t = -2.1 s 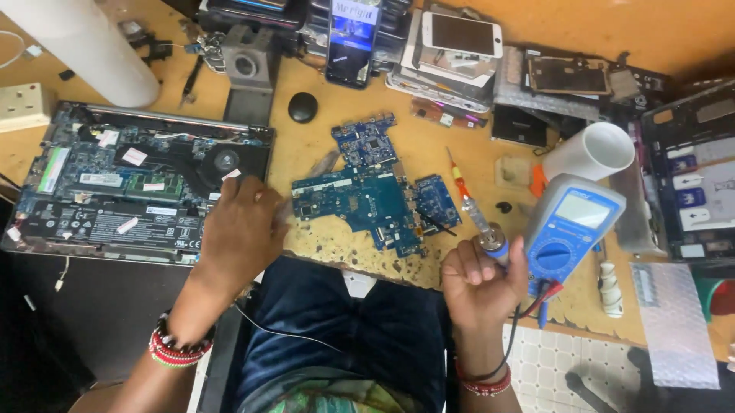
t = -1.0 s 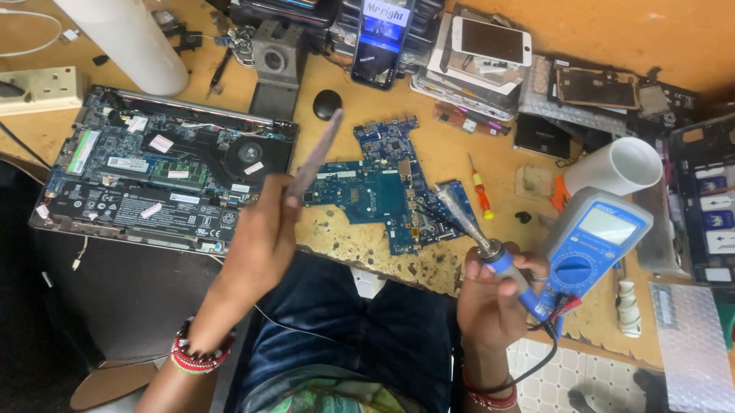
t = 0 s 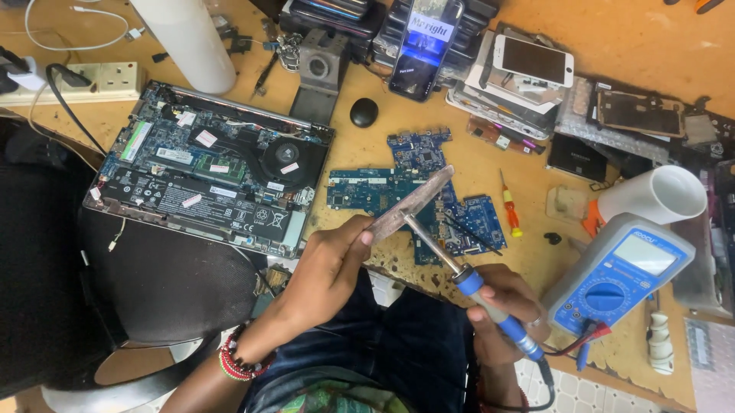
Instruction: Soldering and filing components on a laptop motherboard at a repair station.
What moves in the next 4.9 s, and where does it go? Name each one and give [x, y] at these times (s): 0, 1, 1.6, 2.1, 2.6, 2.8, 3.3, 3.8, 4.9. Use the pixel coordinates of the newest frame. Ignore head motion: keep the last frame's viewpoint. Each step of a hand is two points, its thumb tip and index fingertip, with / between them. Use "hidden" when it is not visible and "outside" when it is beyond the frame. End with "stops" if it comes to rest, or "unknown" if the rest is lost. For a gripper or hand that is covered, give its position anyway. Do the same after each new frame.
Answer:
flat metal file: [405, 209] [409, 206] [413, 209] [431, 226] [430, 226] [418, 220] [410, 218] [400, 215] [391, 214]
blue-handled soldering iron: [467, 280] [478, 271] [492, 267] [529, 259] [523, 259] [506, 266] [492, 262] [473, 278] [463, 277]
left hand: [370, 234]/[375, 251] [373, 238]/[385, 245] [379, 247]/[394, 242] [394, 262]/[411, 254] [391, 264]/[408, 251] [385, 260]/[404, 245] [377, 255]/[394, 248] [367, 245]/[368, 268] [359, 237]/[358, 265]
right hand: [474, 308]/[486, 294] [492, 296]/[498, 280] [508, 291]/[521, 276] [559, 264]/[537, 274] [547, 274]/[537, 272] [516, 295]/[535, 278] [502, 297]/[516, 282] [478, 307]/[482, 301] [461, 309]/[466, 302]

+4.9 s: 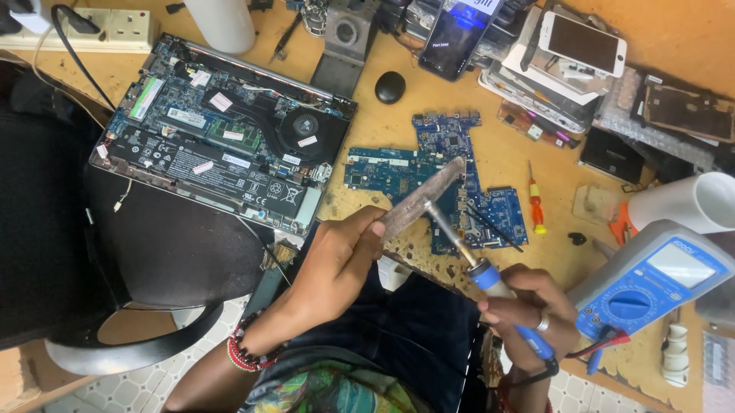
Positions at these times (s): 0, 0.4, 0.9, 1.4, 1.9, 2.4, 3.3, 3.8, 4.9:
flat metal file: [418, 201] [413, 202] [411, 206] [410, 207] [402, 205] [401, 201] [448, 229] [449, 232] [416, 209]
blue-handled soldering iron: [483, 273] [477, 276] [477, 269] [479, 262] [474, 257] [510, 281] [553, 274] [555, 273] [493, 291]
left hand: [382, 223]/[377, 252] [378, 224]/[376, 251] [377, 227]/[373, 255] [377, 226]/[370, 256] [373, 228]/[365, 255] [363, 225]/[361, 251] [392, 262]/[410, 270] [391, 265]/[407, 271] [377, 245]/[394, 244]
right hand: [479, 305]/[485, 299] [466, 305]/[477, 307] [470, 298]/[480, 301] [475, 297]/[479, 294] [471, 289]/[472, 282] [515, 326]/[521, 319] [586, 296]/[574, 283] [588, 292]/[574, 279] [514, 321]/[508, 312]

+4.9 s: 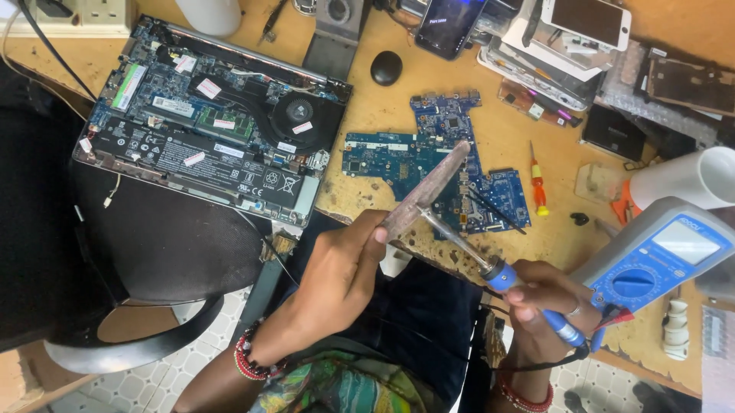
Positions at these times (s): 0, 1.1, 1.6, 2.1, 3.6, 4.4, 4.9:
flat metal file: [421, 195] [427, 193] [427, 195] [430, 195] [436, 204] [432, 201] [428, 195]
blue-handled soldering iron: [500, 275] [496, 277] [502, 268] [511, 261] [529, 257] [527, 262] [520, 259]
left hand: [383, 233]/[399, 231] [386, 230]/[400, 234] [388, 231]/[404, 232] [391, 232]/[407, 233] [394, 243]/[408, 248] [384, 245]/[402, 248] [380, 244]/[400, 240]
right hand: [521, 305]/[515, 297] [516, 304]/[509, 296] [522, 295]/[521, 290] [530, 293]/[528, 284] [567, 271]/[551, 266] [538, 291]/[550, 271] [529, 290]/[536, 285]

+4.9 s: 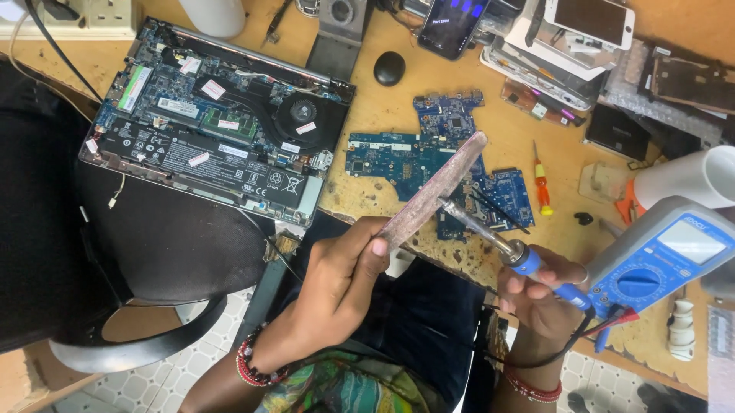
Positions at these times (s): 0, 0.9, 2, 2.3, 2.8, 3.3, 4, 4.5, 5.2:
flat metal file: [430, 195] [411, 180] [403, 186] [403, 187] [401, 189] [400, 188] [403, 191] [407, 192] [409, 193]
blue-handled soldering iron: [523, 258] [492, 257] [486, 251] [479, 252] [472, 256] [460, 263] [476, 256] [478, 255] [471, 266]
left hand: [382, 244]/[401, 240] [374, 224]/[386, 236] [371, 220]/[378, 238] [369, 221]/[379, 237] [368, 219]/[376, 235] [366, 216]/[371, 238] [367, 222]/[371, 242] [368, 224]/[367, 246] [370, 224]/[366, 247]
right hand: [532, 289]/[539, 284] [498, 293]/[503, 283] [487, 281]/[489, 277] [485, 282]/[483, 277] [475, 282]/[476, 280] [459, 295]/[458, 288] [480, 284]/[481, 280] [482, 289]/[479, 282] [478, 299]/[471, 293]

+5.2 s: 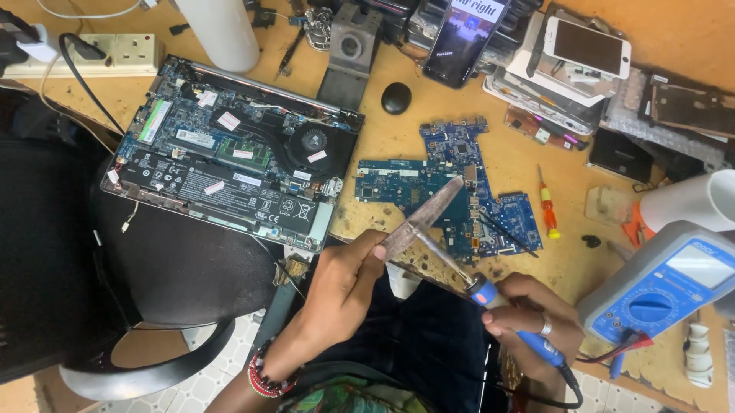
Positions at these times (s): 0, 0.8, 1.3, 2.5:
blue-handled soldering iron: [481, 291] [496, 274] [476, 294] [512, 277]
right hand: [490, 324]/[482, 318] [498, 305]/[497, 301] [478, 324]/[477, 320] [510, 309]/[511, 303]

